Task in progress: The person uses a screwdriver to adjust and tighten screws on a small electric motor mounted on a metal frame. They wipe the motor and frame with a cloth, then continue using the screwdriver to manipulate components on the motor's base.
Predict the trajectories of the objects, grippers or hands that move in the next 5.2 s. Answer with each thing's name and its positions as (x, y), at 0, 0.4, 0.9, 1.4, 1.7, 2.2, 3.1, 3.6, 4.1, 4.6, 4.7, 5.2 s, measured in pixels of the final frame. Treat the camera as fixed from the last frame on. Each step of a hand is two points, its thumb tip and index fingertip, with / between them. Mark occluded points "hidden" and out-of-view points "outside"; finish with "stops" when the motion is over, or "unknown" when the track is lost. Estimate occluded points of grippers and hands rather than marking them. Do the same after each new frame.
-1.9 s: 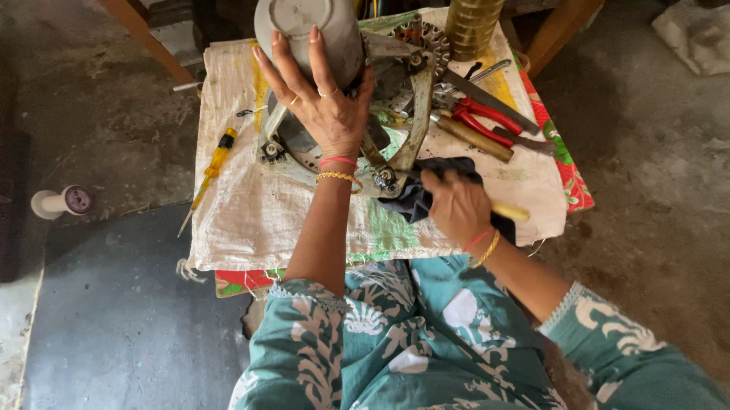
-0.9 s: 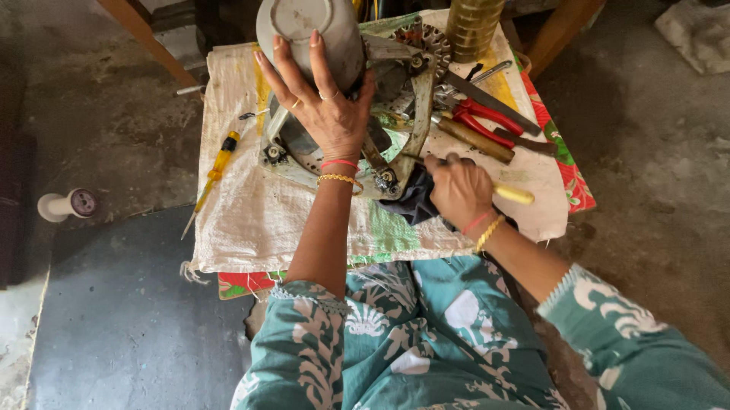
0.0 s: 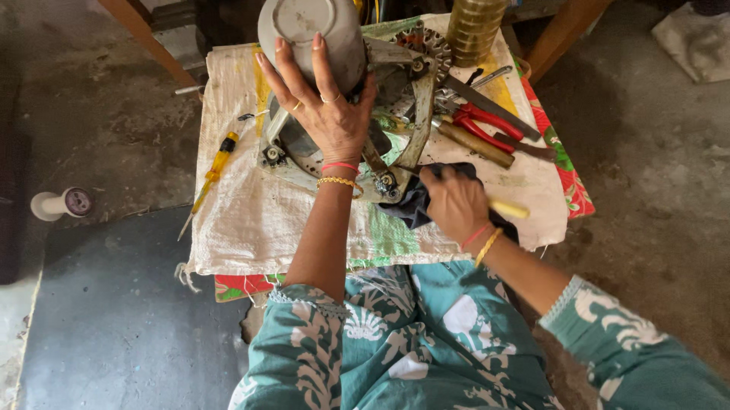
knife-like tool with pale yellow handle: (503, 207) (497, 201) (518, 183) (499, 176) (498, 180) (504, 171) (509, 186) (498, 185) (509, 183) (500, 197) stops
right hand: (440, 194)/(427, 174) (433, 180)/(423, 165) (453, 150)/(449, 140) (434, 151)/(431, 148) (429, 146)/(433, 149) (434, 144)/(436, 143) (443, 155)/(443, 150) (436, 147)/(441, 146) (437, 153)/(443, 154) (427, 162)/(430, 169) (430, 168)/(434, 167) (424, 172)/(433, 174)

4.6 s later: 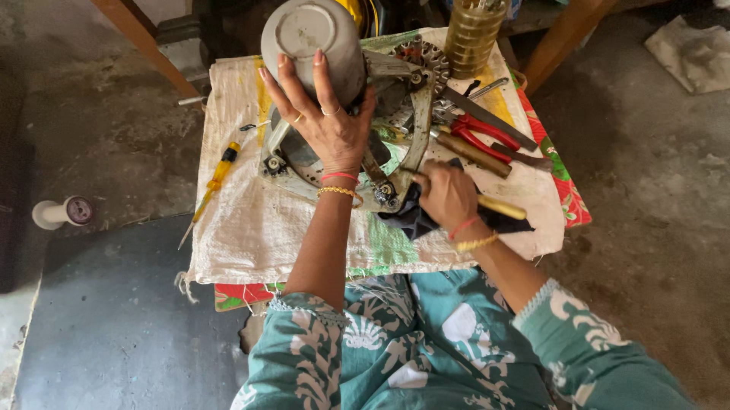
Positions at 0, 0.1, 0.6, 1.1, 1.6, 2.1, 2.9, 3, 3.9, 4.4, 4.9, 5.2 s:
knife-like tool with pale yellow handle: (497, 206) (500, 202) (499, 203) (500, 194) (509, 174) (507, 164) (507, 139) (502, 139) (508, 193) (495, 206) (491, 204) (495, 197)
right hand: (425, 172)/(428, 178) (428, 177)/(432, 176) (422, 181)/(431, 184) (429, 159)/(433, 166) (432, 144)/(438, 146) (433, 140)/(437, 139) (435, 103)/(446, 112) (435, 100)/(449, 103) (422, 188)/(439, 190) (420, 182)/(423, 180) (413, 185)/(415, 183) (417, 181)/(419, 178)

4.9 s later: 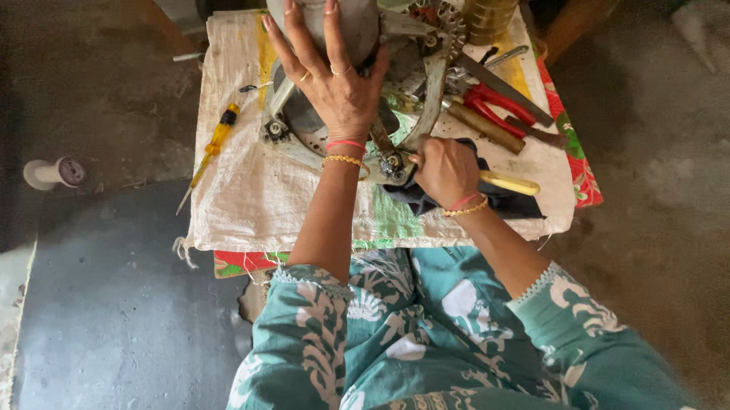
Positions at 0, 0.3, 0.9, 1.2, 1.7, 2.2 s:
knife-like tool with pale yellow handle: (504, 182) (508, 174) (507, 170) (514, 179) (512, 175) (511, 169)

